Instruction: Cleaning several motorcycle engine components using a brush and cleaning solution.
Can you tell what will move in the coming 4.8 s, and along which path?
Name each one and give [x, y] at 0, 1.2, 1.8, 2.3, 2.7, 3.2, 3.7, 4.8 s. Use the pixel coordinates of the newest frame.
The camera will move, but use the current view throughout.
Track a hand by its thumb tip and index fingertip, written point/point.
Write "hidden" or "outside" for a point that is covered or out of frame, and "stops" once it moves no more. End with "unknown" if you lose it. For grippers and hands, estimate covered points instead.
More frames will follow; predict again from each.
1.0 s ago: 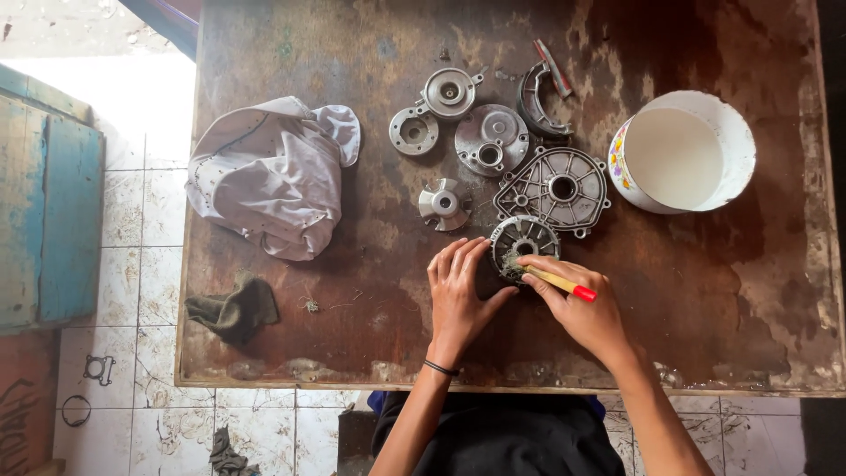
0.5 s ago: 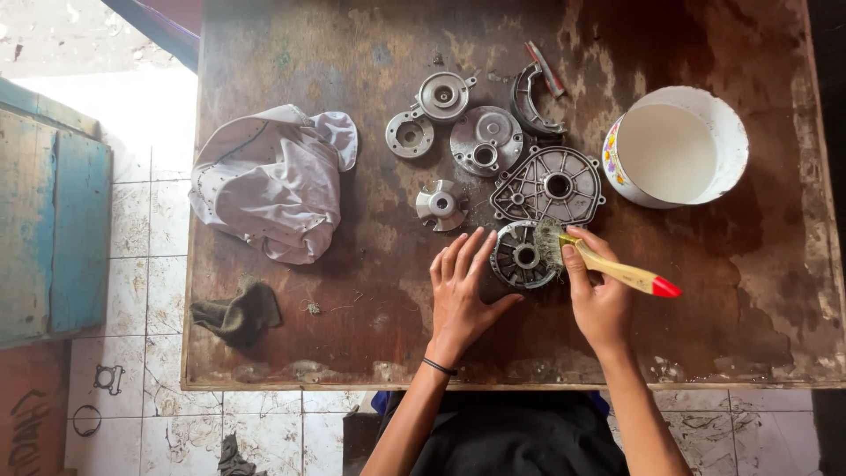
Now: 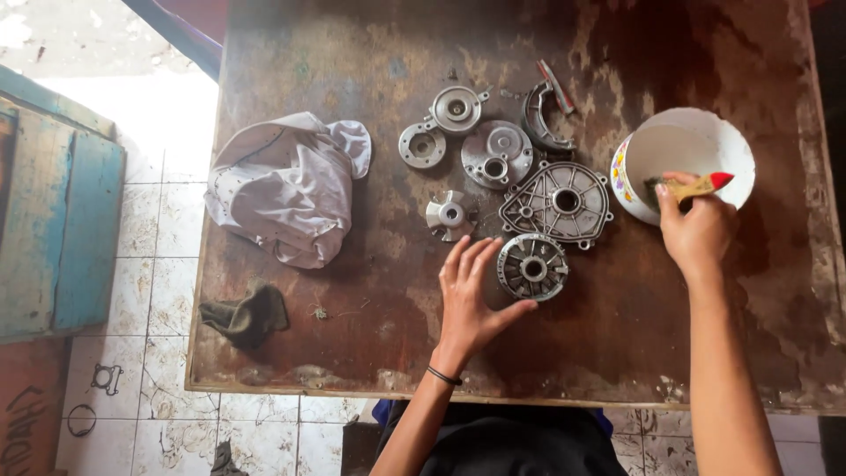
wooden paintbrush with red tip: [687, 189] [578, 278] [555, 265] [552, 258] [574, 260] [593, 278] [678, 280] [707, 287]
round finned metal engine part: [533, 268] [524, 270] [524, 277] [525, 276] [528, 279] [530, 278] [529, 272] [555, 276]
left hand: [533, 302]/[501, 238] [531, 304]/[504, 238] [536, 307]/[500, 242] [535, 307]/[502, 244] [537, 312]/[507, 245] [538, 314]/[510, 246] [536, 309]/[508, 236] [567, 294]/[561, 220]
right hand: [660, 187]/[668, 177] [553, 269]/[558, 254] [535, 262]/[536, 245] [533, 259]/[534, 242] [548, 262]/[548, 248] [569, 279]/[573, 267] [635, 264]/[640, 247] [665, 264]/[671, 246]

